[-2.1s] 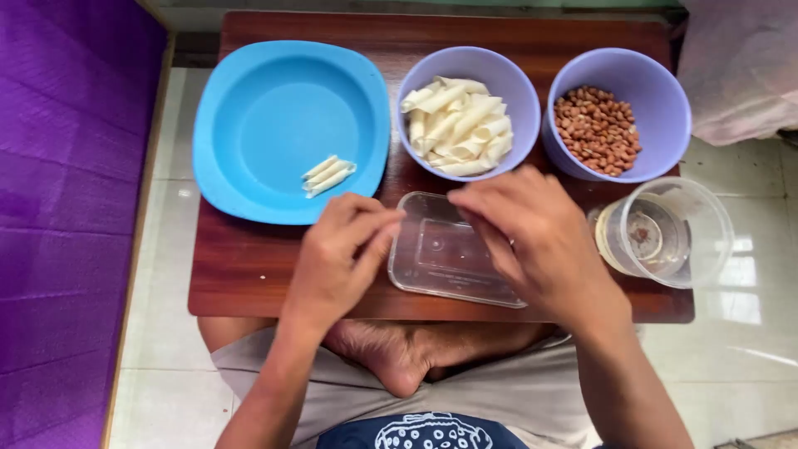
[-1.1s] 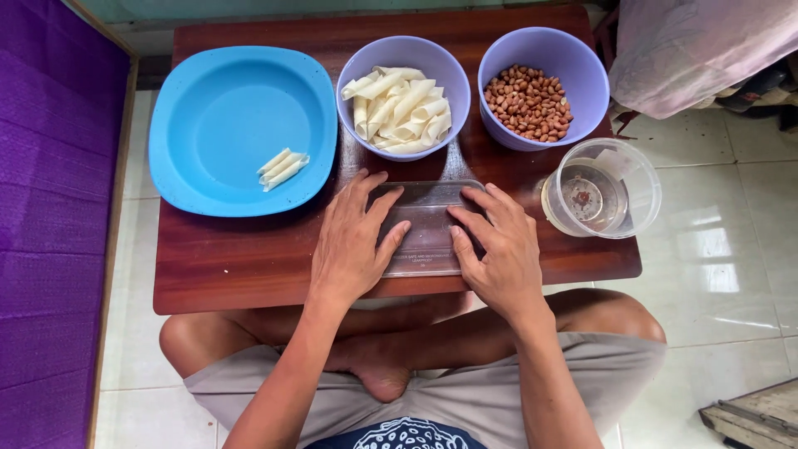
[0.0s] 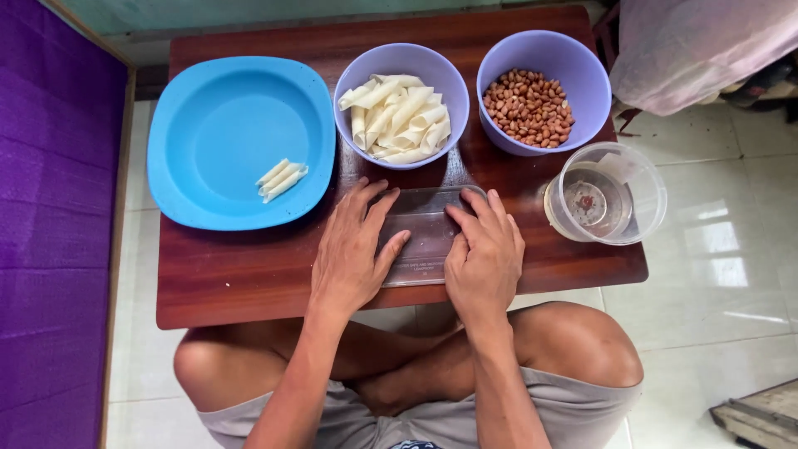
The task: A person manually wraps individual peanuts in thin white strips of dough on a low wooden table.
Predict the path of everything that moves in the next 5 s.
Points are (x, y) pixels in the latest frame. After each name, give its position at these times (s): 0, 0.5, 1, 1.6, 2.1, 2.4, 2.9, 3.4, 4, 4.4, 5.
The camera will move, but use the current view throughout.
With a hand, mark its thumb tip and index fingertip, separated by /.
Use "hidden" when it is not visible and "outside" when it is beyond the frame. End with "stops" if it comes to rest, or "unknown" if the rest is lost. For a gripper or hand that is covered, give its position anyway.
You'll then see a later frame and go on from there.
left hand: (406, 233)/(398, 193) (407, 230)/(401, 193) (408, 229)/(400, 192) (406, 230)/(399, 195) (406, 227)/(402, 193) (407, 227)/(401, 191) (407, 229)/(400, 195) (409, 233)/(400, 197) (407, 230)/(397, 192) (393, 217)/(393, 194) (367, 56)/(379, 26)
right hand: (465, 230)/(445, 210) (464, 224)/(444, 207) (462, 221)/(444, 204) (460, 218)/(444, 203) (449, 224)/(445, 194) (448, 224)/(444, 196) (448, 225)/(444, 198) (449, 226)/(445, 199) (445, 226)/(440, 197) (462, 225)/(457, 195) (425, 119)/(421, 122)

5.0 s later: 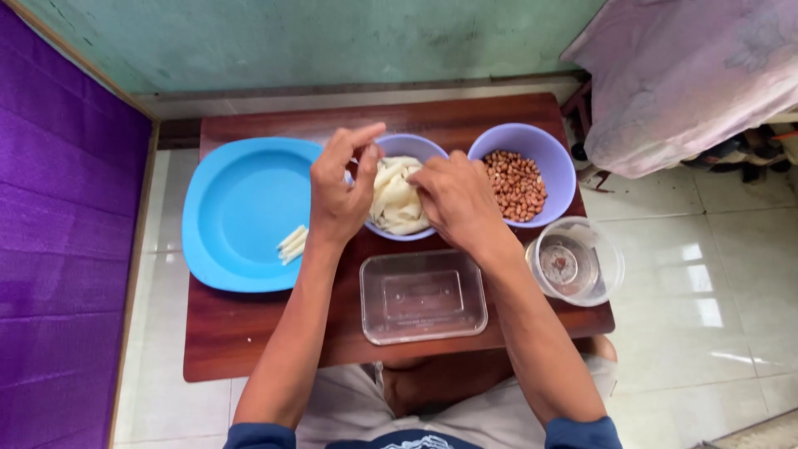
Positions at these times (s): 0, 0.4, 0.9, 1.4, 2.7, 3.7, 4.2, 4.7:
thin white dough wrapper: hidden (405, 187) (411, 202) (412, 199) (408, 171) (406, 183) (411, 186) (408, 195)
left hand: (373, 145)/(384, 123) (408, 193)/(408, 178) (400, 190)/(403, 187) (398, 190)/(406, 183) (409, 170)/(414, 138) (397, 177)/(409, 161) (399, 179)/(407, 174) (400, 183)/(410, 174)
right hand: (419, 188)/(415, 190) (412, 205)/(413, 164) (419, 193)/(418, 190) (430, 193)/(422, 190) (411, 181)/(410, 156) (424, 170)/(415, 145) (411, 184)/(413, 168) (426, 185)/(417, 191)

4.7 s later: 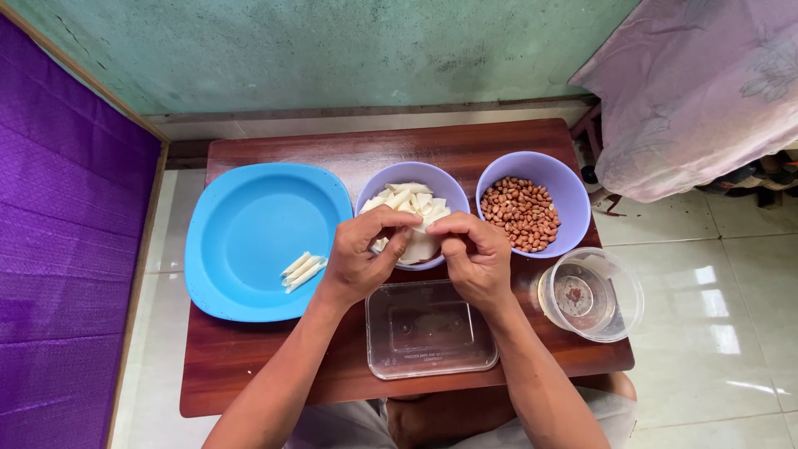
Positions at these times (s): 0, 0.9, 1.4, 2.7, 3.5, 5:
left hand: (412, 230)/(422, 221) (421, 236)/(422, 224) (397, 221)/(409, 218) (410, 234)/(416, 223) (413, 237)/(409, 199) (404, 226)/(412, 220)
right hand: (439, 230)/(430, 235) (433, 226)/(427, 220) (435, 228)/(430, 224) (442, 226)/(438, 219) (423, 233)/(427, 214) (426, 236)/(431, 213)

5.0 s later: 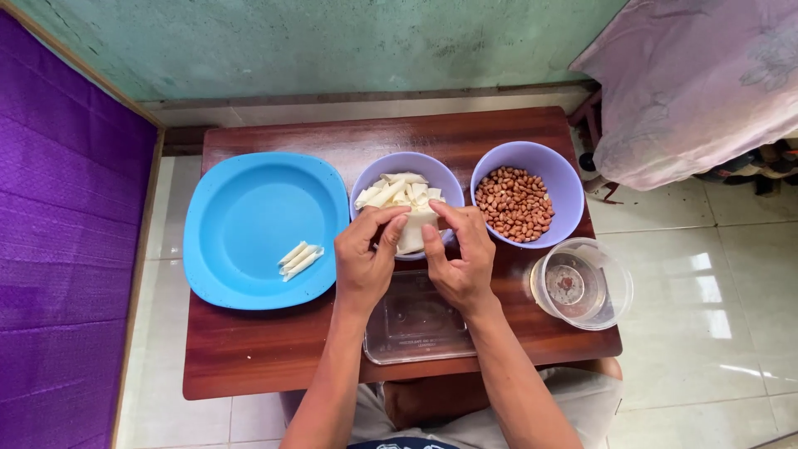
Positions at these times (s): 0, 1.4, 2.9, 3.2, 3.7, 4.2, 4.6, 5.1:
thin white dough wrapper: (415, 229) (416, 249) (416, 285) (416, 279) (436, 270) (424, 279) (424, 290) (421, 300)
left hand: (403, 214)/(412, 208) (418, 248)/(414, 228) (409, 268)/(412, 271) (409, 268)/(414, 266) (431, 297)/(429, 278) (422, 288)/(418, 268) (421, 300)/(406, 253) (420, 304)/(418, 274)
right hand: (425, 224)/(430, 202) (429, 236)/(426, 233) (427, 268)/(426, 262) (433, 271)/(429, 267) (435, 288)/(442, 282) (429, 297)/(425, 293) (445, 290)/(448, 261) (437, 293)/(433, 285)

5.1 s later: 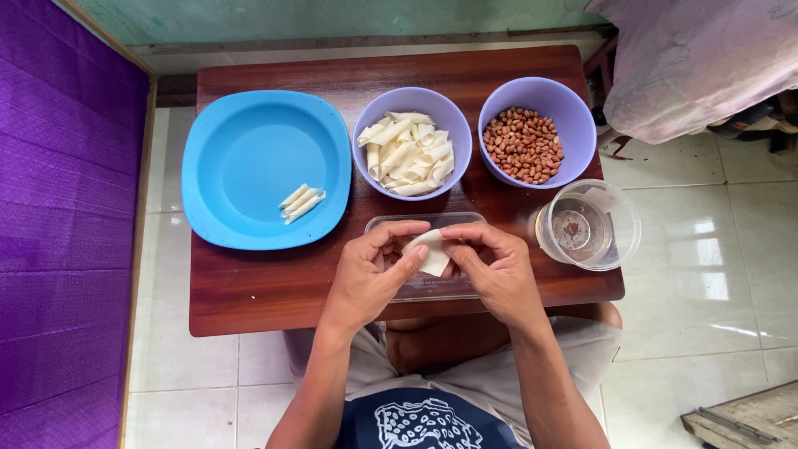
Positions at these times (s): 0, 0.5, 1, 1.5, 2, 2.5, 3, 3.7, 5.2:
thin white dough wrapper: (429, 252) (430, 259) (428, 239) (432, 237) (433, 239) (438, 244) (441, 244) (438, 224) (429, 234)
left hand: (428, 255)/(427, 226) (422, 254)/(429, 242) (425, 241)/(429, 227) (423, 235)/(429, 223) (430, 239)/(433, 232) (431, 244)/(438, 239) (430, 246)/(432, 234) (423, 241)/(426, 241) (426, 236)/(427, 237)
right hand: (445, 245)/(441, 237) (442, 254)/(438, 238) (441, 244)/(429, 257) (436, 238)/(437, 226) (437, 232)/(440, 211) (444, 223)/(438, 235) (450, 223)/(443, 233) (442, 233)/(438, 235) (421, 247)/(434, 212)

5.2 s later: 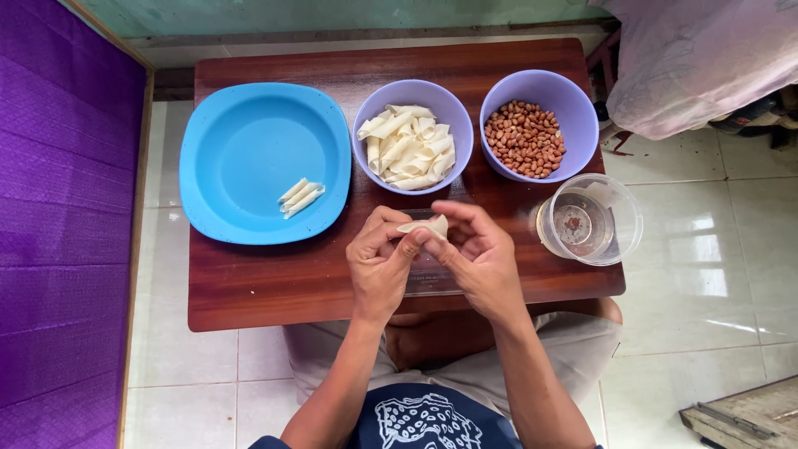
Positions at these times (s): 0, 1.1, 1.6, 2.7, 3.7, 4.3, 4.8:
thin white dough wrapper: (428, 228) (428, 236) (440, 243) (449, 255) stops
left hand: (425, 231)/(426, 232) (435, 245)/(411, 192) (413, 233)/(412, 216) (423, 258)/(426, 248) (496, 185)/(495, 158) (494, 185)/(497, 160) (480, 211)/(484, 205)
right hand: (420, 242)/(432, 206) (435, 239)/(437, 238) (456, 235)/(471, 216) (465, 263)/(465, 235) (543, 136)/(530, 135) (535, 158)/(525, 159) (513, 200)/(509, 197)

